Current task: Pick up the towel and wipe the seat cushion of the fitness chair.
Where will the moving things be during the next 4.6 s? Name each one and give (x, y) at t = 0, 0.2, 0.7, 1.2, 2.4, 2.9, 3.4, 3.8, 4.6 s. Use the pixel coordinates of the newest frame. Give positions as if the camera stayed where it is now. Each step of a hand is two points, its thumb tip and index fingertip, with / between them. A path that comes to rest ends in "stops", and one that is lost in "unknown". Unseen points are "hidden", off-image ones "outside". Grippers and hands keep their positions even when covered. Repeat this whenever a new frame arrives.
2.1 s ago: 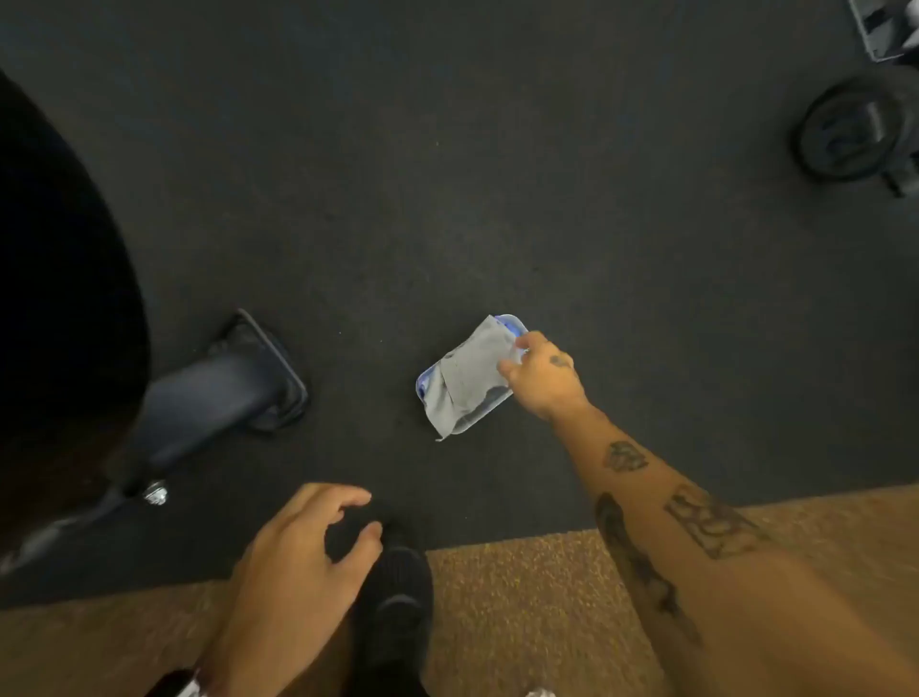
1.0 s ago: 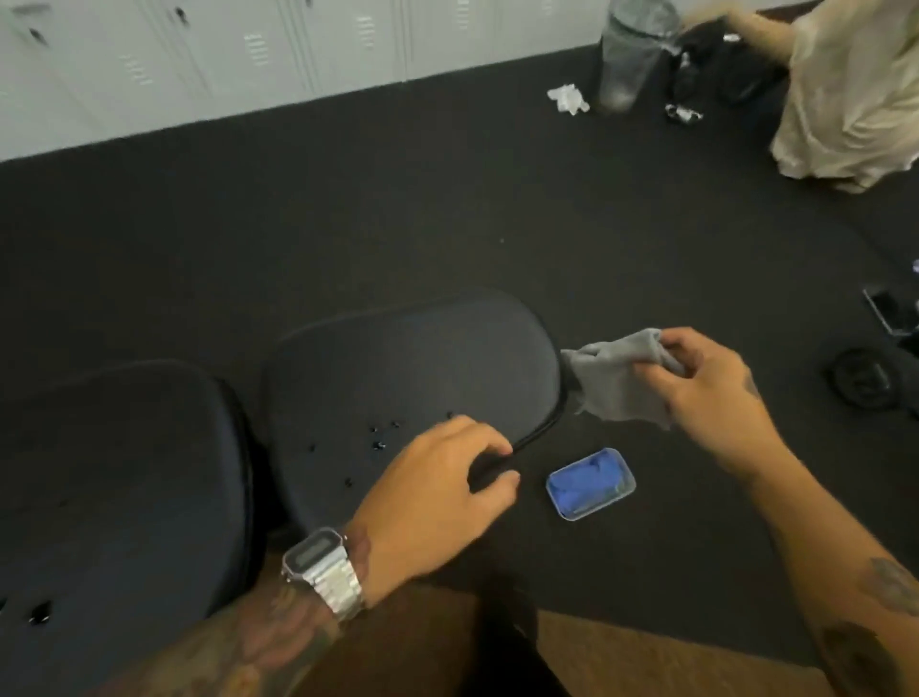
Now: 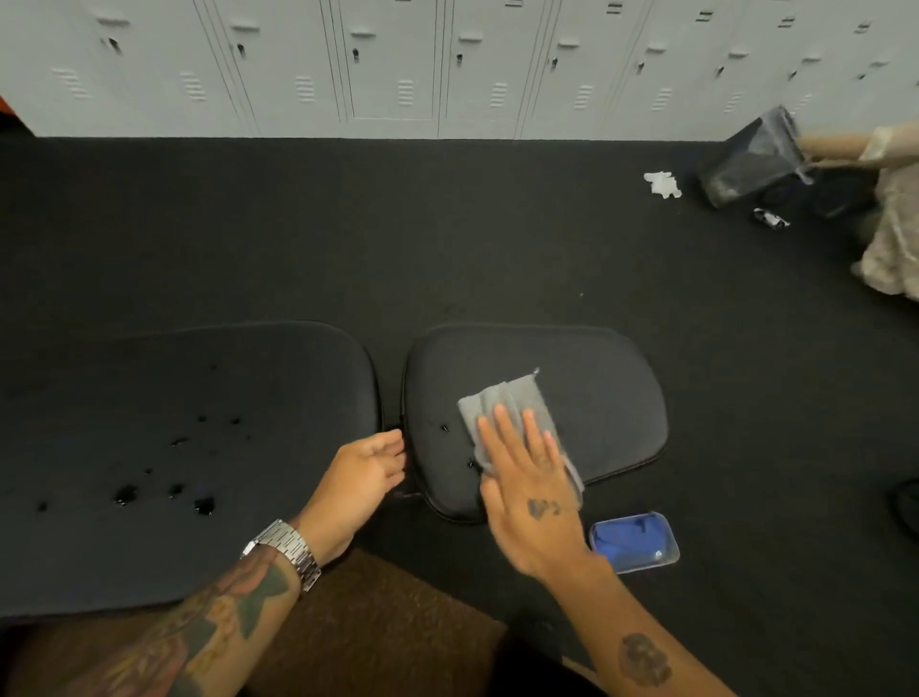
gray towel: (513, 427) (450, 430) (467, 375) (629, 387) (603, 362) (528, 440) (536, 339) (448, 453) (582, 344)
left hand: (398, 465)/(398, 436) (385, 431)/(395, 431) (388, 430)/(398, 433) (391, 431)/(404, 435) (380, 428)/(406, 439) (409, 475)/(413, 429) (373, 449)/(346, 385) stops
right hand: (487, 476)/(485, 417) (413, 474)/(405, 431) (439, 399)/(436, 362) (606, 405)/(611, 372) (568, 361)/(581, 332) (514, 490)/(508, 442) (501, 340)/(502, 321) (422, 500)/(407, 460) (547, 326)/(540, 324)

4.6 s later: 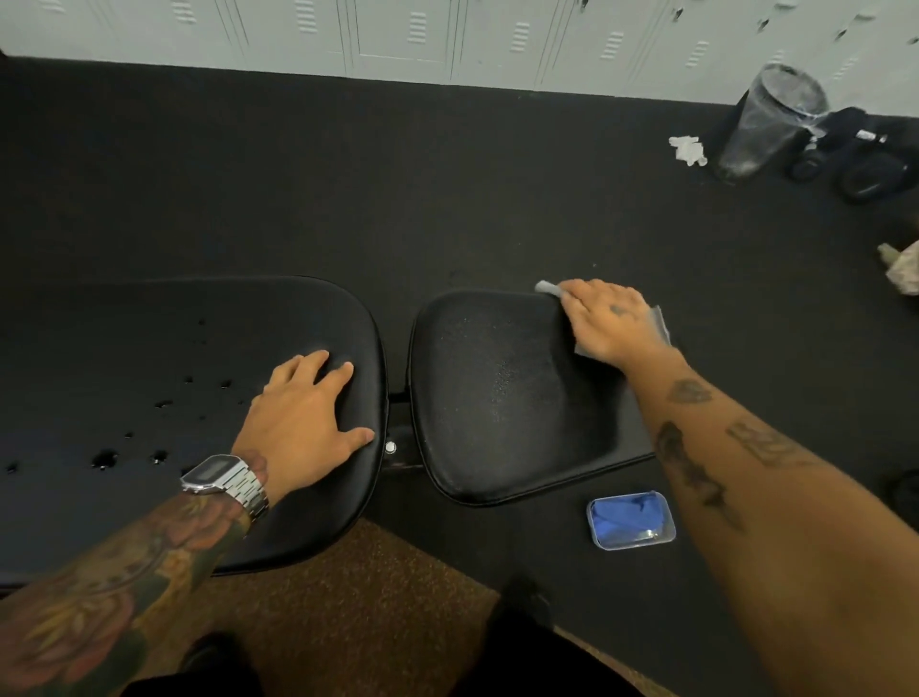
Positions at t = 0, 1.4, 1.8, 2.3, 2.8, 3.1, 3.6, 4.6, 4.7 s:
gray towel: (606, 319) (475, 444) (483, 314) (656, 382) (504, 353) (656, 370) (441, 360) (472, 413) (449, 379)
right hand: (570, 297)/(561, 295) (454, 492)/(418, 455) (450, 325)/(440, 296) (621, 388)/(626, 358) (474, 377)/(468, 350) (618, 369)/(633, 334) (397, 381)/(393, 359) (433, 438)/(431, 395) (412, 405)/(405, 369)

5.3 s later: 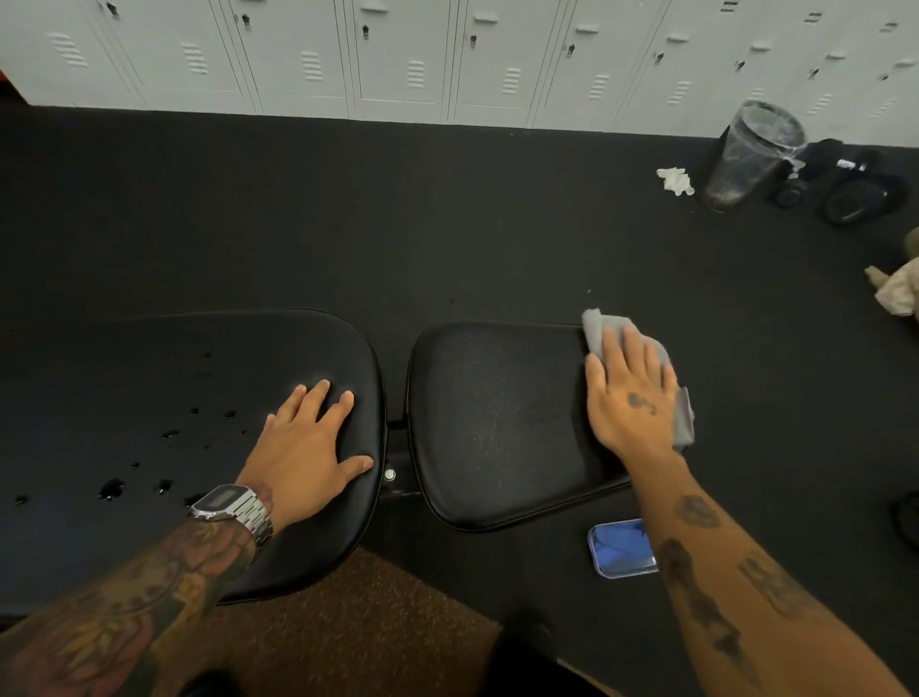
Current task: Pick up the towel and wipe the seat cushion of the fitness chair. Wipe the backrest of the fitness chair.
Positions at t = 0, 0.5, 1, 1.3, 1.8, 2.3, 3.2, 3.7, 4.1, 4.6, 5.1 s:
gray towel: (635, 371) (448, 447) (571, 346) (630, 406) (271, 504) (298, 471) (257, 478) (114, 457) (293, 437) (98, 374) (236, 499)
left hand: (373, 450)/(349, 382) (374, 450)/(349, 382) (374, 450)/(349, 382) (369, 452)/(346, 384) (85, 573)/(74, 509) outside outside outside outside outside outside
right hand: (596, 363)/(609, 334) (409, 479)/(407, 436) (534, 329)/(540, 313) (617, 421)/(617, 389) (284, 516)/(278, 467) (256, 509)/(292, 452) (235, 519)/(236, 466) (65, 498)/(71, 441) (269, 470)/(279, 424) (44, 403)/(74, 364) (228, 541)/(207, 496)

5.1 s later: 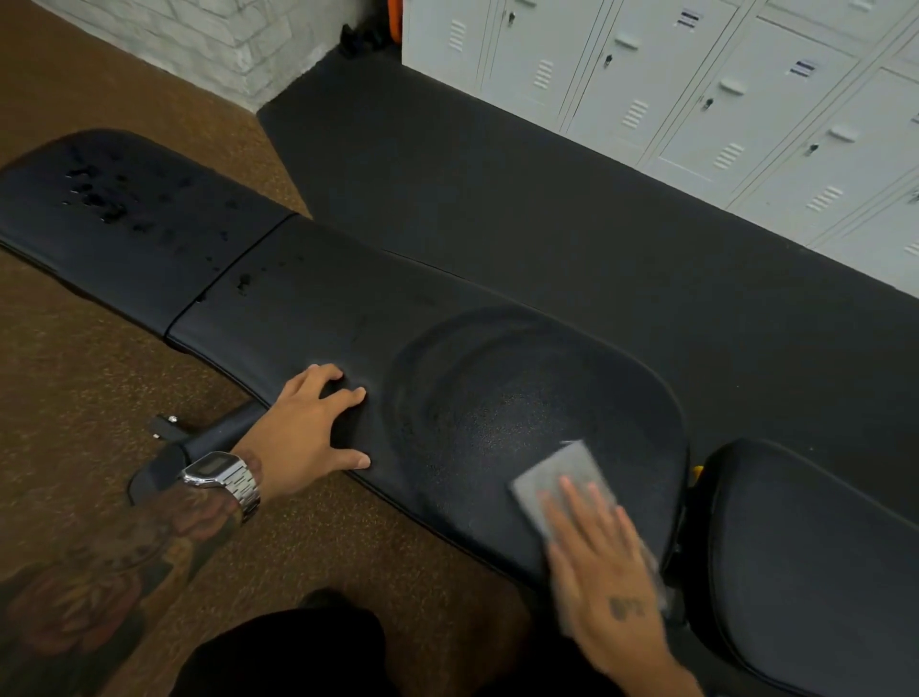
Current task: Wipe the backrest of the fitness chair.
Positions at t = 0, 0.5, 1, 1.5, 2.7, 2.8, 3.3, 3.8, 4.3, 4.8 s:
gray towel: (577, 512) (560, 339) (475, 496) (624, 381) (619, 375) (567, 353) (542, 499) (543, 325) (332, 416) (437, 292)
left hand: (374, 459)/(363, 382) (374, 455)/(364, 383) (370, 457)/(361, 385) (372, 460)/(361, 390) (373, 456)/(363, 384) (371, 454)/(361, 385) (373, 462)/(363, 392) (325, 422)/(321, 361) (225, 393)/(222, 331) (225, 389)/(221, 325)
right hand: (561, 543)/(547, 491) (537, 330)/(540, 304) (451, 534)/(441, 482) (606, 378)/(613, 347) (600, 368)/(609, 342) (542, 348)/(554, 322) (522, 528)/(517, 475) (522, 322)/(529, 293) (324, 460)/(301, 417) (414, 294)/(429, 268)

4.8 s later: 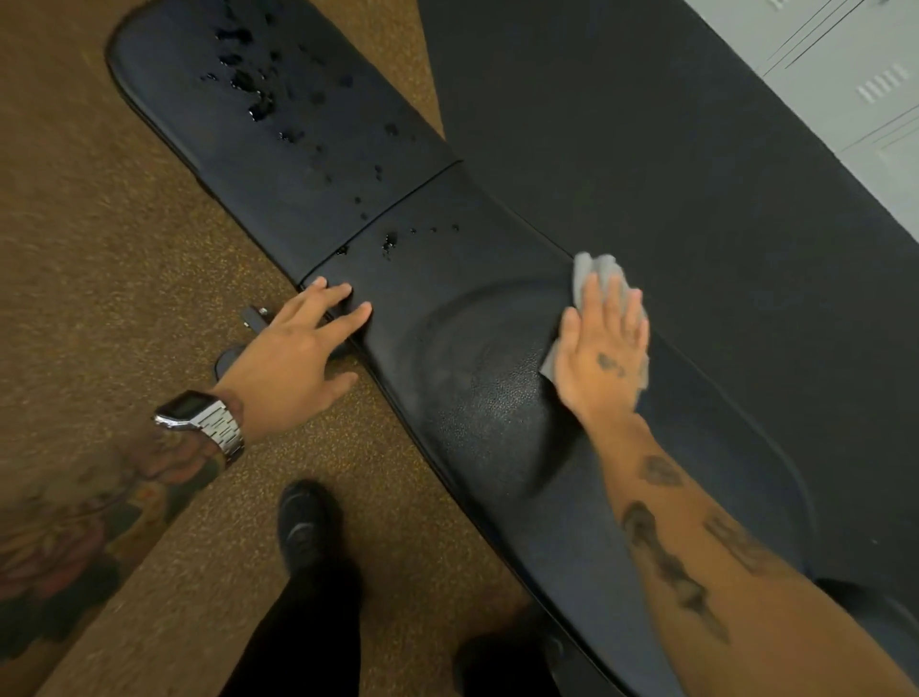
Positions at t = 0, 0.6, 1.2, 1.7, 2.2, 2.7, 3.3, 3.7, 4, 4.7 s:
gray towel: (599, 319) (586, 483) (481, 296) (589, 359) (382, 236) (476, 200) (430, 285) (427, 122) (268, 184) (234, 111)
left hand: (355, 375)/(364, 300) (353, 372)/(365, 297) (351, 376)/(365, 301) (317, 329)/(317, 260) (264, 295)/(282, 239) (225, 257)/(247, 202) (234, 234)/(253, 192) (232, 235)/(252, 198) (153, 147)/(176, 125) (140, 133)/(152, 87)
right hand: (575, 317)/(596, 282) (558, 506)/(569, 458) (447, 310)/(464, 260) (561, 371)/(582, 332) (339, 252)/(374, 212) (465, 184)/(494, 167) (409, 315)/(413, 266) (434, 101)/(435, 84) (243, 219)/(232, 173) (215, 141)/(209, 99)

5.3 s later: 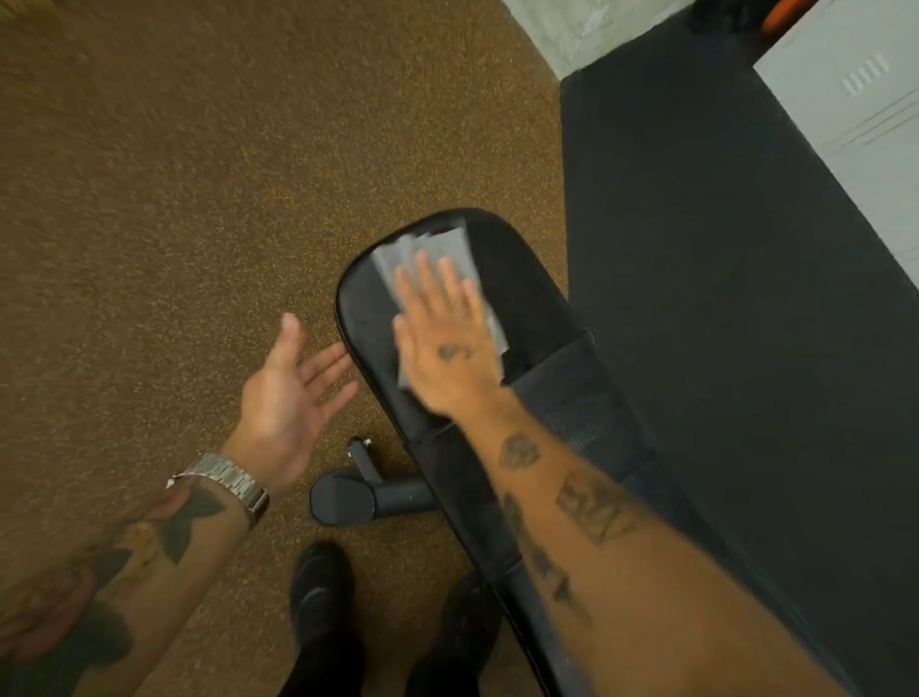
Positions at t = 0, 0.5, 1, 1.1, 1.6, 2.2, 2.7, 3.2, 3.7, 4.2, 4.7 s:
gray towel: (437, 293) (527, 271) (362, 340) (386, 392) (373, 266) (412, 352) (543, 334) (489, 472) (463, 443) (680, 490) outside
left hand: (300, 318)/(313, 329) (249, 317)/(314, 339) (239, 361)/(272, 369) (233, 371)/(268, 379) (275, 374)/(314, 387) (344, 377)/(378, 393) (352, 407)/(391, 420) (357, 454)/(400, 464) (391, 480)/(434, 491) (436, 533)/(468, 543) (559, 652)/(566, 622)
right hand: (407, 318)/(409, 269) (513, 268)/(529, 238) (338, 391)/(339, 382) (370, 457)/(369, 448) (349, 256)/(369, 262) (418, 402)/(408, 349) (535, 358)/(544, 316) (506, 521)/(490, 458) (468, 491)/(454, 434) (676, 514)/(692, 469) outside

